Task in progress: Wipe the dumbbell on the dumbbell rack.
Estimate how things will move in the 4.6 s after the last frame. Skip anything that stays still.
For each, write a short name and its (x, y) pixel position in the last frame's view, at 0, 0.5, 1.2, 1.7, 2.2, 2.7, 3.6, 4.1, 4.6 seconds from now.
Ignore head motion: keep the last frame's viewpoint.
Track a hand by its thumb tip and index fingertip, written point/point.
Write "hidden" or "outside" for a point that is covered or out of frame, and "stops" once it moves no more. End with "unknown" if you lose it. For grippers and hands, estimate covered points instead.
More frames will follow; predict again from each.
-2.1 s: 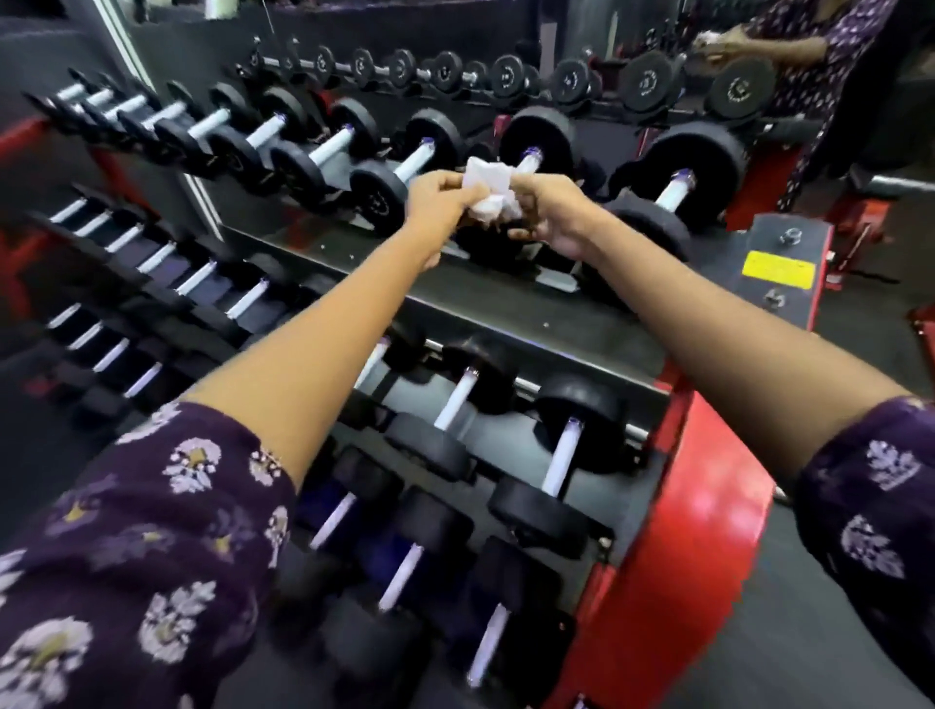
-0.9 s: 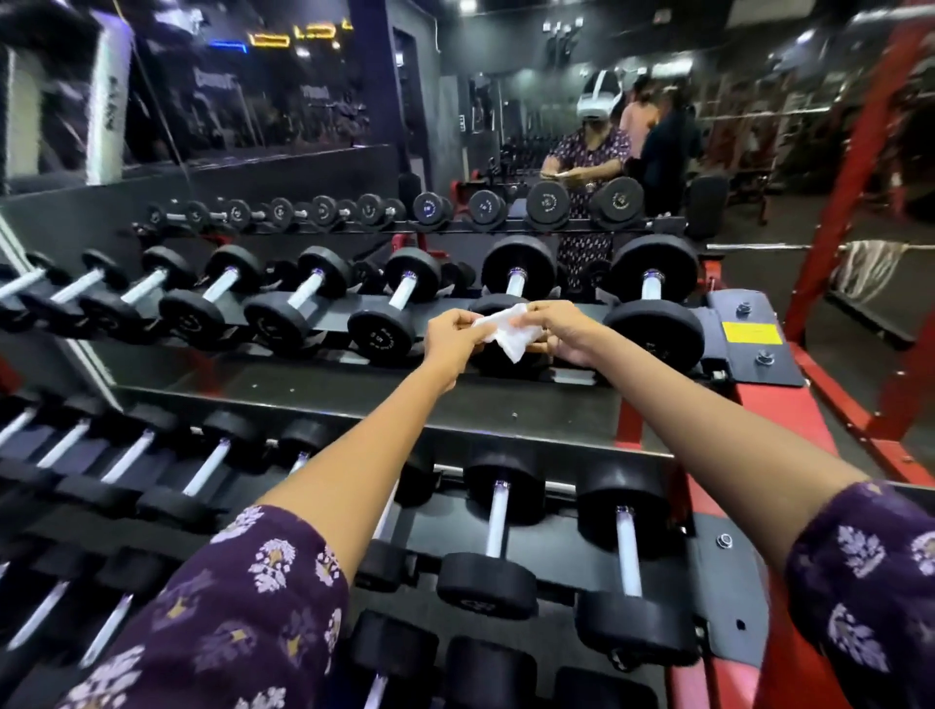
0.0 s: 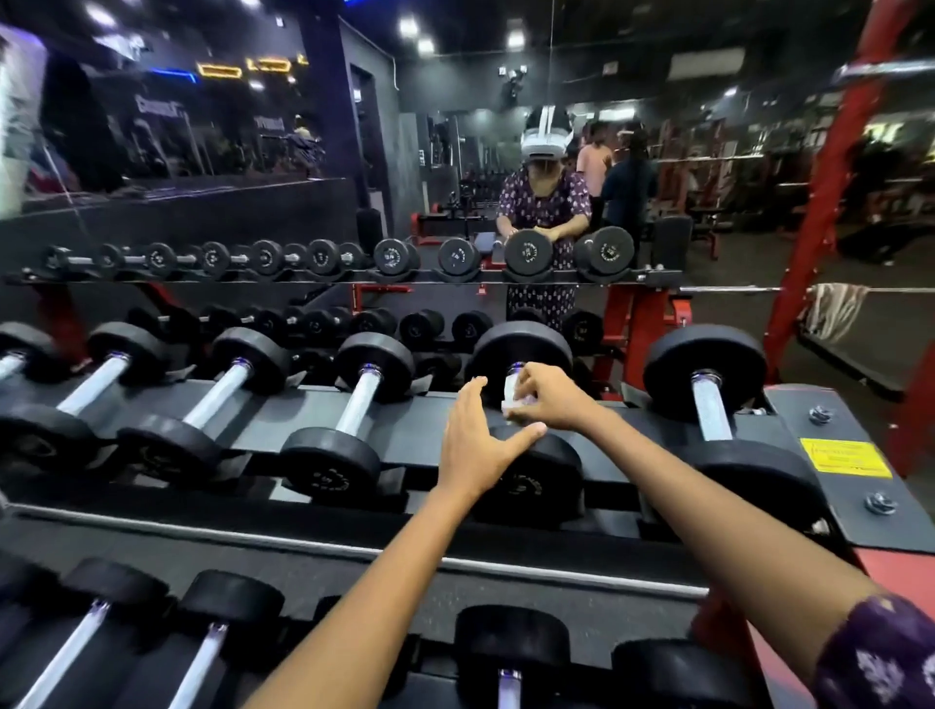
white wipe: (514, 395) (524, 404) (504, 401) (518, 383) (510, 408) (529, 402) (527, 399) (515, 383) (517, 414)
left hand: (545, 421)/(486, 379) (515, 419)/(519, 413) (513, 420)/(515, 409) (511, 420)/(500, 407) (510, 420)/(487, 406) (523, 424)/(505, 408) (489, 376)/(504, 324) (469, 387)/(504, 325) (460, 382)/(498, 327)
right hand: (505, 414)/(523, 422) (527, 402)/(516, 402) (519, 424)/(514, 422) (522, 390)/(513, 389) (525, 421)/(514, 420) (530, 401)/(514, 396) (530, 400)/(519, 382) (525, 391)/(517, 395) (498, 407)/(497, 405)

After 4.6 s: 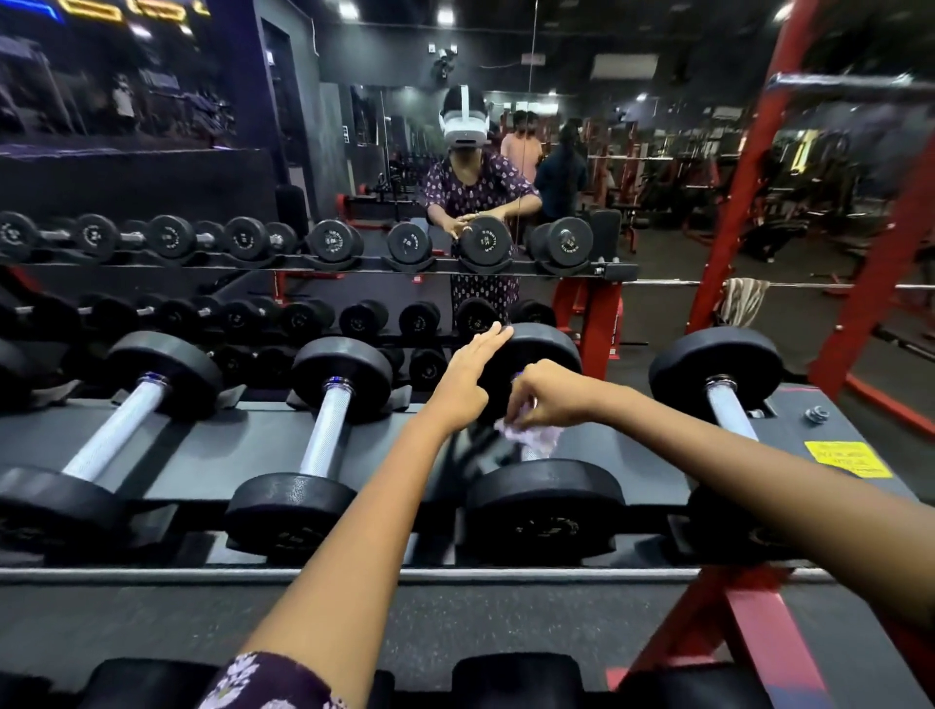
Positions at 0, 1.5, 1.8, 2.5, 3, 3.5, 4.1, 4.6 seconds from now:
white wipe: (532, 436) (517, 424) (516, 405) (531, 404) (531, 389) (549, 409) (546, 419) (542, 445)
left hand: (459, 399)/(500, 330) (466, 410)/(506, 332) (465, 410)/(505, 332) (498, 396)/(506, 332) (559, 389)/(503, 328) (525, 363)/(502, 327) stops
right hand: (510, 428)/(506, 425) (531, 433)/(512, 433) (559, 422)/(514, 410) (541, 426)/(525, 407) (538, 402)/(529, 401) (563, 364)/(527, 404) (574, 355)/(519, 415) (573, 365)/(529, 453)

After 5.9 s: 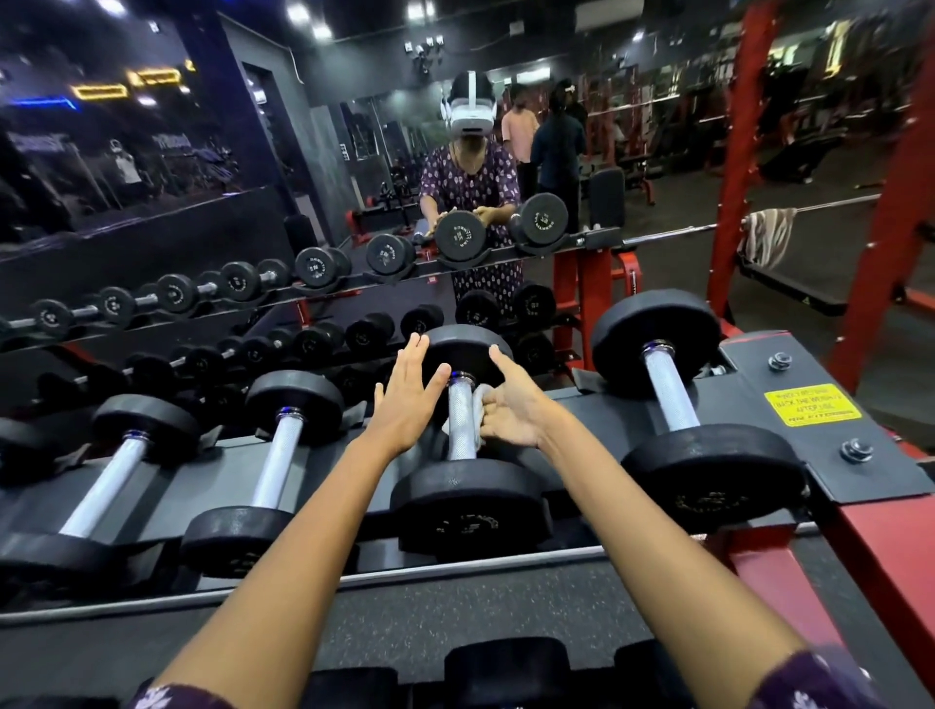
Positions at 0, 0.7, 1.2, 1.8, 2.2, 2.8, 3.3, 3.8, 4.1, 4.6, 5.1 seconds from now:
white wipe: (481, 411) (454, 378) (441, 390) (441, 424) (457, 410) (444, 405) (446, 422) (336, 449) (183, 517) outside outside
left hand: (441, 364)/(423, 333) (431, 353)/(425, 332) (428, 349)/(427, 333) (416, 349)/(425, 332) (419, 347)/(420, 330) (453, 454)/(421, 431) (451, 453)/(405, 431) (316, 440)/(343, 449) (188, 545)/(184, 545) outside (7, 627)/outside
right hand: (483, 354)/(460, 411) (479, 379)/(482, 397) (454, 396)/(453, 390) (447, 421)/(450, 423) (477, 421)/(471, 415) (453, 409)/(450, 402) (461, 429)/(466, 428) (334, 470)/(336, 427) (202, 540)/(218, 516) outside outside

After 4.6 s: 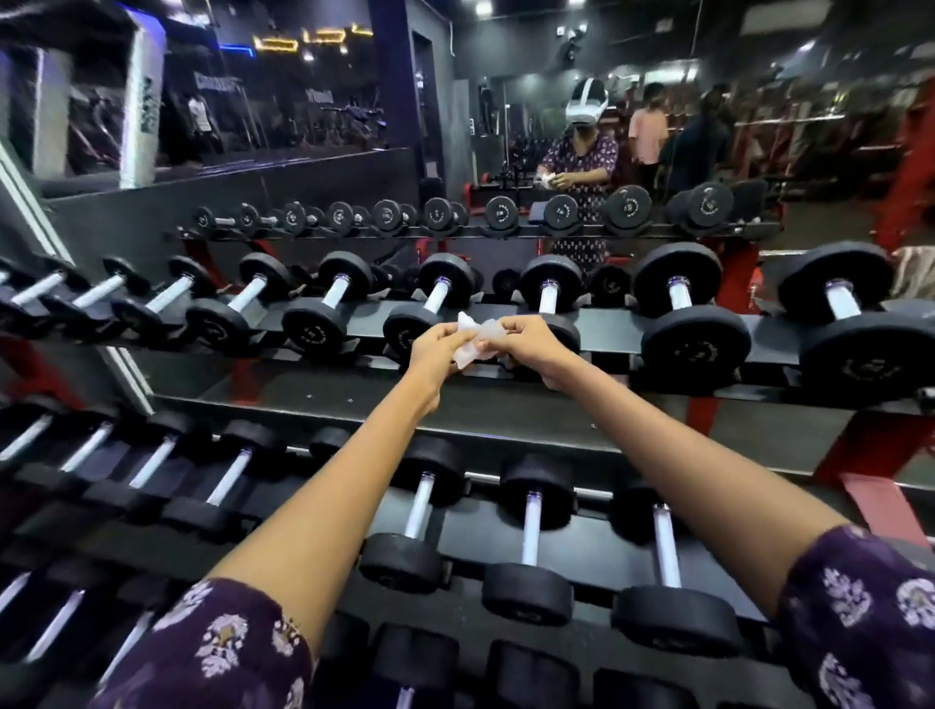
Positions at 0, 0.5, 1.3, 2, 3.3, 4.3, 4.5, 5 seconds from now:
white wipe: (478, 339) (495, 313) (540, 306) (543, 294) hidden hidden hidden (546, 322)
left hand: (474, 334)/(473, 331) (494, 316)/(478, 312) (560, 314)/(522, 284) (550, 310)/(548, 308) (549, 308)/(510, 288) (548, 310)/(512, 290) stops
right hand: (477, 347)/(486, 348) (501, 317)/(501, 312) (539, 308)/(539, 309) (540, 295)/(549, 297) (540, 323)/(536, 323) (546, 321)/(539, 324) (542, 320)/(535, 324) (557, 326)/(545, 322)

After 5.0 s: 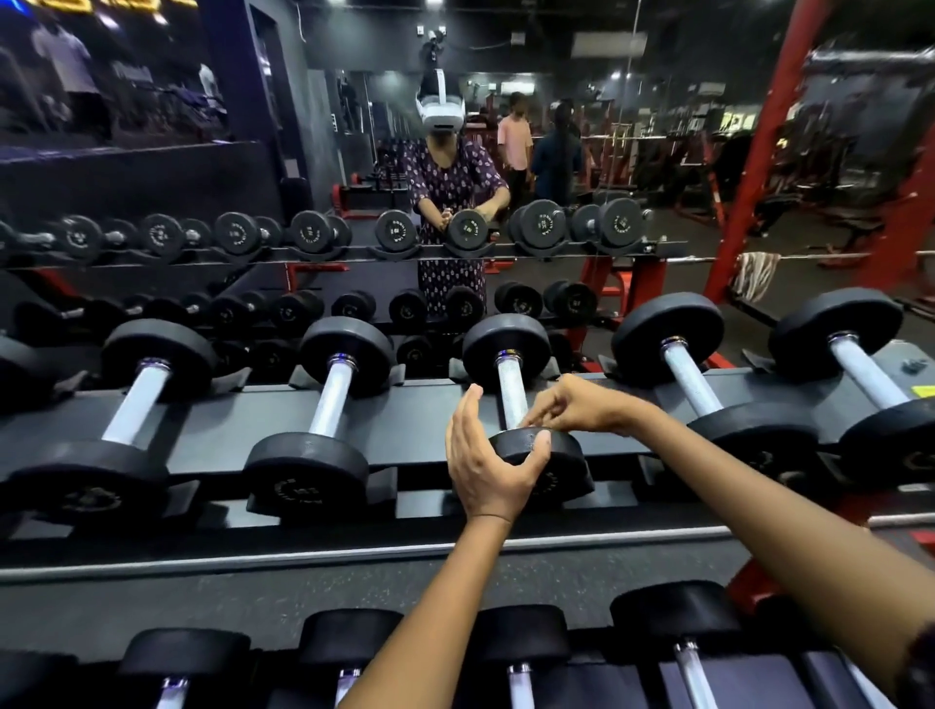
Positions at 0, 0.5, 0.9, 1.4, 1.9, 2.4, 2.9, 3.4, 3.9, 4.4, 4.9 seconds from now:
white wipe: (523, 427) (516, 402) (515, 384) (510, 374) (508, 410) (509, 381) (506, 381) (508, 402) (504, 404) (503, 405) (502, 381)
left hand: (542, 424)/(480, 389) (558, 427)/(474, 379) (571, 421)/(486, 361) (566, 412)/(484, 361) (468, 425)/(432, 392) (479, 426)/(440, 390) (478, 427)/(441, 384) (473, 386)/(440, 356) (509, 326)/(500, 323) (505, 329)/(498, 321) (482, 339)/(488, 310)
right hand: (541, 433)/(521, 426) (524, 408)/(522, 401) (523, 392)/(520, 383) (511, 383)/(518, 379) (505, 410)/(512, 406) (509, 385)/(514, 379) (498, 385)/(505, 377) (506, 403)/(511, 398) (509, 397)/(504, 394) (507, 405)/(506, 396) (506, 378)/(507, 377)

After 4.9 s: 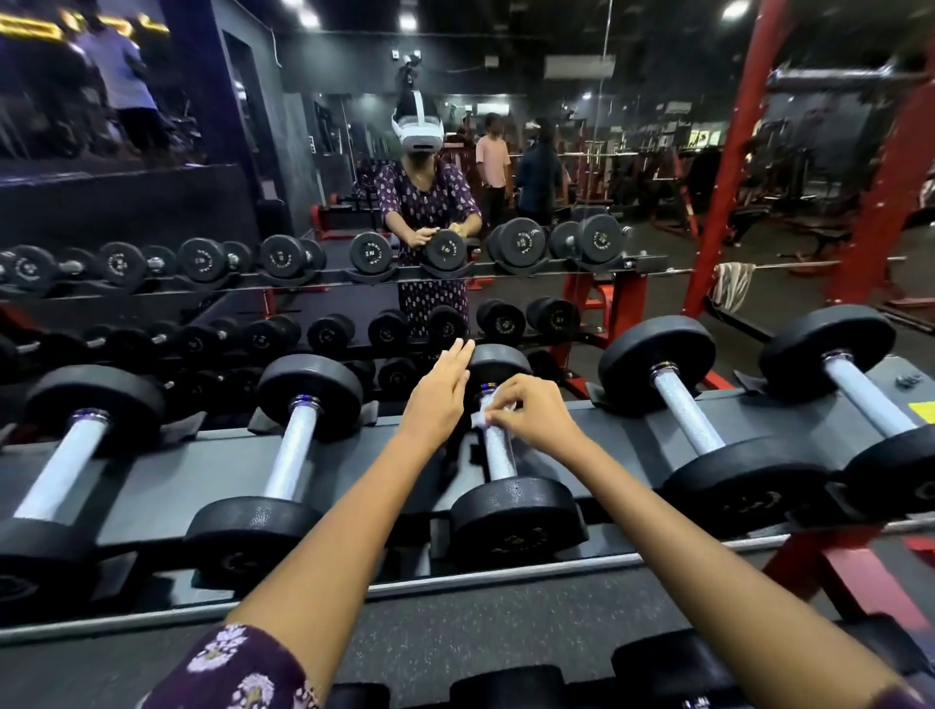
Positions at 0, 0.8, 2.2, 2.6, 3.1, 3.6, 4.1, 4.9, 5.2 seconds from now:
white wipe: (482, 420) (479, 404) (489, 450) (491, 432) (491, 412) (507, 404) (499, 410) (492, 420) (495, 437)
right hand: (487, 416)/(487, 415) (485, 401)/(485, 397) (495, 452)/(497, 440) (501, 438)/(502, 430) (494, 416)/(496, 419) (508, 407)/(496, 408) (499, 410)/(498, 409) (486, 420)/(513, 427) (489, 434)/(514, 433)

